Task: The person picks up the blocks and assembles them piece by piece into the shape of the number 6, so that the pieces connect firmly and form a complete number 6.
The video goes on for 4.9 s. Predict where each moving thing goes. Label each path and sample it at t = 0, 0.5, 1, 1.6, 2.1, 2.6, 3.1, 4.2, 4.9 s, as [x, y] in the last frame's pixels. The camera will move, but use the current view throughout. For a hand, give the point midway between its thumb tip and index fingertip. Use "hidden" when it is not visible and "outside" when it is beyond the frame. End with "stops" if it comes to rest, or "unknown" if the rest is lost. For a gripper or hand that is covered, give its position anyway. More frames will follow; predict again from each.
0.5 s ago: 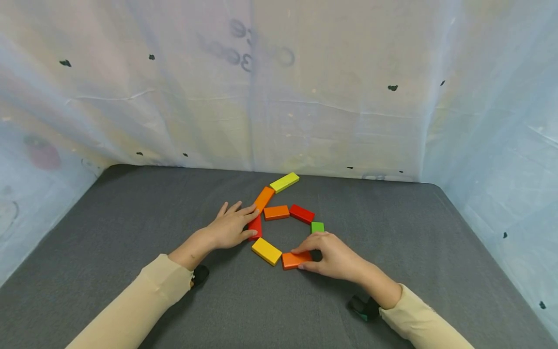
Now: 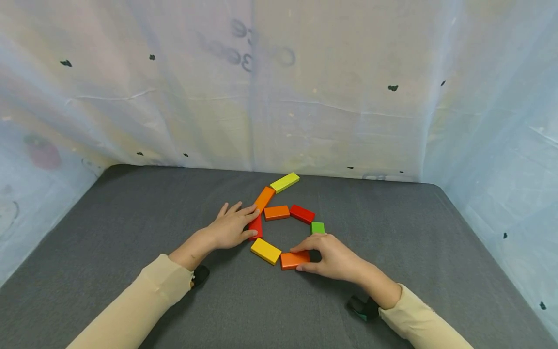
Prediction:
right hand: [290, 262] [304, 251] [316, 240] [316, 240] [314, 242] [313, 243] [311, 241] [305, 222] [303, 227]

